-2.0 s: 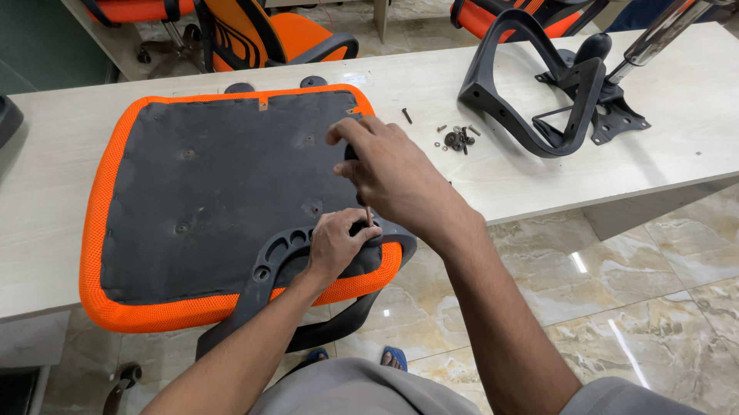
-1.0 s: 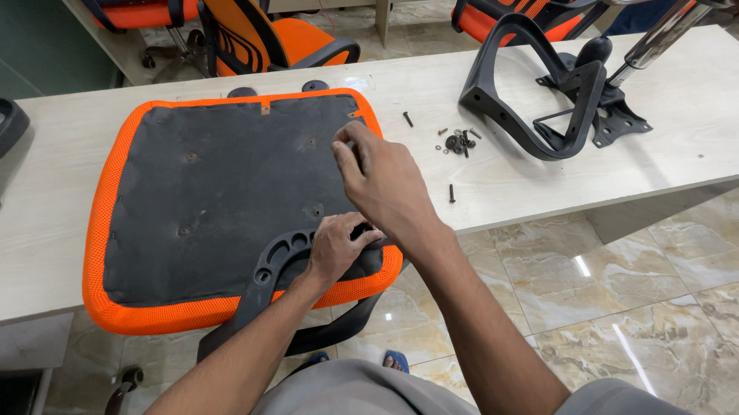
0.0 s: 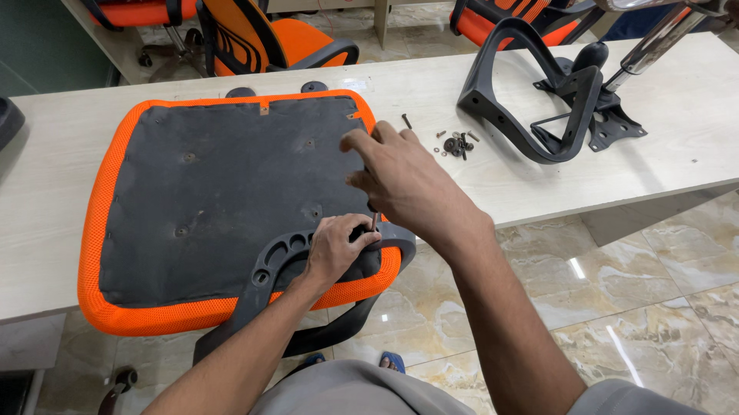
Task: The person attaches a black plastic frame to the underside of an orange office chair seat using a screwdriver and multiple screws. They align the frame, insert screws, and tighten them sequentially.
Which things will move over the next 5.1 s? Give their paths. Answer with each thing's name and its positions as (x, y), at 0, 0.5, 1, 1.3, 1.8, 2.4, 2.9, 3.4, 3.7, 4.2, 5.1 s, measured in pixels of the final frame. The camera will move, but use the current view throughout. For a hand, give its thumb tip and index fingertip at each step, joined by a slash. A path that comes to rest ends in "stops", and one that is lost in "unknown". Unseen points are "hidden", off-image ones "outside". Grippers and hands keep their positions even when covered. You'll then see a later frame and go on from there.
black-handled screwdriver: (373, 194) (374, 196) (370, 195) (371, 191) (375, 195) (369, 194) (352, 177) (369, 193) (370, 195) (366, 194) (352, 186)
right hand: (345, 178)/(349, 147) (345, 164)/(378, 156) (341, 136)/(352, 148) (344, 167)/(348, 139) (349, 158)/(384, 147) (341, 151)/(371, 144) (320, 153)/(339, 161) (330, 139)/(337, 163) (335, 156)/(361, 151) (331, 143)/(365, 145) (327, 166)/(323, 167)

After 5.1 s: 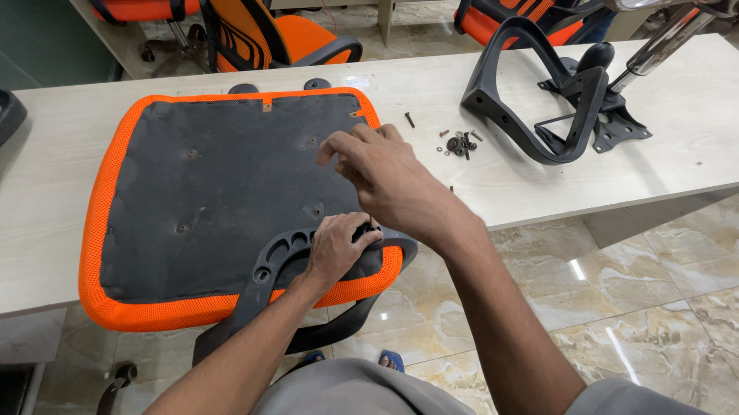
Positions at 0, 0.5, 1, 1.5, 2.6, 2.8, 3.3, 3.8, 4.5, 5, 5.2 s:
black-handled screwdriver: (358, 184) (373, 193) (368, 189) (370, 180) (364, 169) (355, 167) (356, 175) (363, 174) (368, 179) (371, 182) (365, 188)
right hand: (334, 163)/(329, 165) (346, 147)/(368, 140) (329, 144)/(340, 156) (346, 149)/(348, 155) (333, 138)/(340, 158) (325, 145)/(349, 146) (322, 160)/(333, 168) (337, 171)/(350, 154) (344, 178)/(361, 143) (346, 165)/(368, 144) (361, 179)/(348, 155)

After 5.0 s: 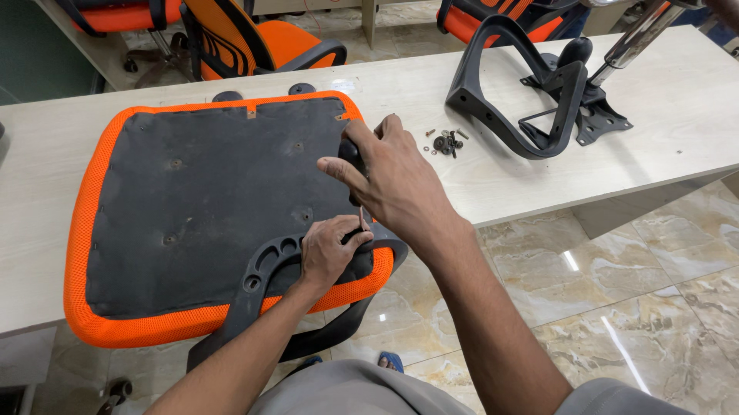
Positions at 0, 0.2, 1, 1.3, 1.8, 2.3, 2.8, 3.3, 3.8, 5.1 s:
black-handled screwdriver: (354, 184) (348, 191) (346, 183) (363, 193) (355, 180) (360, 187) (366, 195) (362, 192) (361, 187) (351, 184)
right hand: (329, 169)/(351, 147) (344, 183)/(329, 159) (346, 183)/(334, 163) (329, 139)/(348, 175) (336, 154)/(329, 145) (337, 171)/(338, 124) (334, 152)/(369, 138) (326, 143)/(330, 151) (345, 164)/(338, 154) (314, 171)/(319, 157)

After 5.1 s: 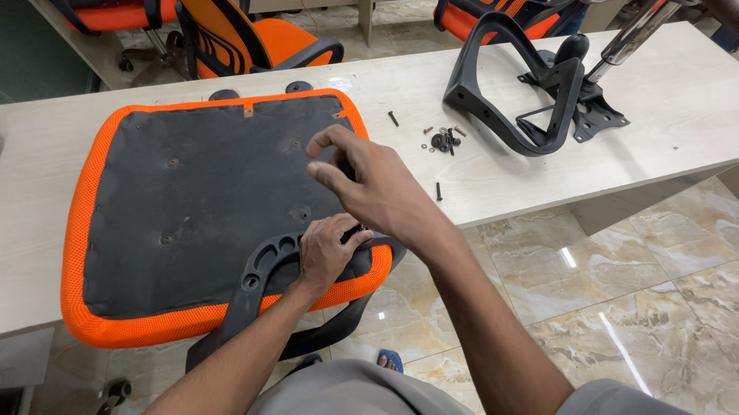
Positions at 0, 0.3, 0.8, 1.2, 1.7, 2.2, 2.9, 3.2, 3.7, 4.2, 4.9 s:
black-handled screwdriver: (350, 182) (362, 193) (366, 192) (344, 175) (357, 188) (349, 181) (361, 191) (353, 180) (350, 181) stops
right hand: (313, 169)/(317, 156) (332, 155)/(374, 143) (343, 126)/(343, 138) (317, 174)/(311, 136) (332, 157)/(356, 142) (325, 151)/(328, 144) (330, 140)/(359, 135) (327, 154)/(323, 136) (321, 150)/(328, 137) (324, 143)/(341, 139) (320, 128)/(331, 130)

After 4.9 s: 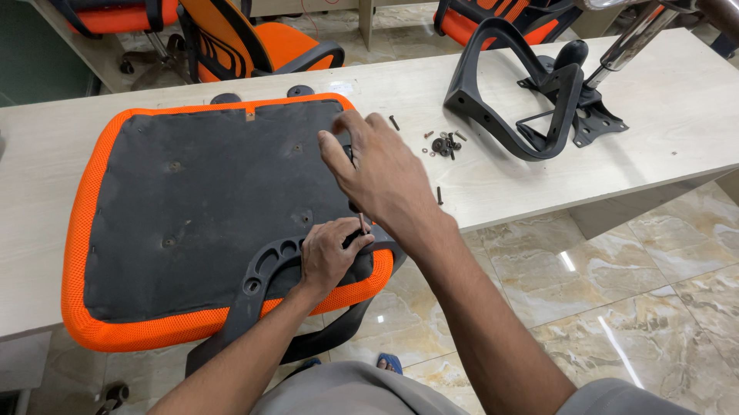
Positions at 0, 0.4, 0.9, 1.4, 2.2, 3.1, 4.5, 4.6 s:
black-handled screwdriver: (352, 188) (342, 178) (354, 190) (346, 178) (366, 188) (332, 191) (388, 173) (407, 162)
left hand: (373, 239)/(364, 231) (371, 238)/(361, 228) (373, 239)/(363, 231) (370, 239)/(361, 225) (373, 238)/(364, 230) (364, 239)/(351, 237) (376, 233)/(365, 236) (376, 234)/(365, 237)
right hand: (323, 132)/(335, 133) (316, 157)/(309, 155) (337, 165)/(335, 147) (320, 157)/(345, 142) (336, 164)/(362, 132) (306, 198)/(317, 185) (372, 168)/(387, 148) (397, 142)/(413, 137)

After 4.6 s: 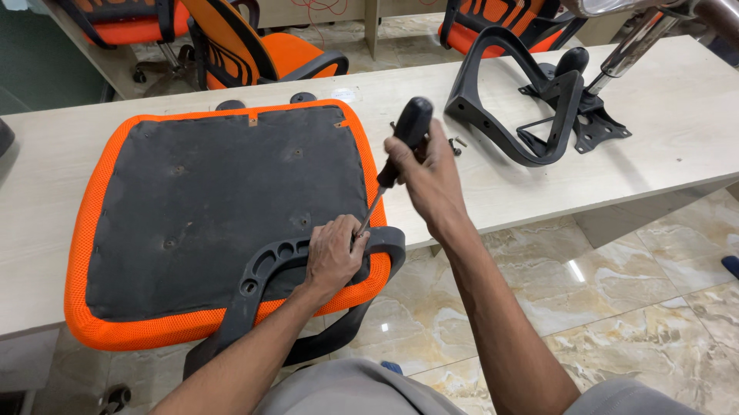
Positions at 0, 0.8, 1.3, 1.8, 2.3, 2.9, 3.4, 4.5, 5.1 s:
black-handled screwdriver: (395, 164) (343, 204) stops
left hand: (369, 235)/(358, 237) (360, 236)/(362, 229) (363, 237)/(357, 232) (358, 241)/(352, 232) (360, 250)/(343, 228) (359, 247)/(346, 225) (362, 251)/(348, 225) (364, 254)/(348, 215) (365, 255)/(351, 216)
right hand: (385, 144)/(401, 140) (367, 196)/(392, 191) (366, 207)/(389, 186) (355, 230)/(363, 234) (354, 242)/(353, 233) (355, 239)/(367, 233) (356, 245)/(353, 237) (358, 253)/(353, 237) (357, 245)/(355, 222)

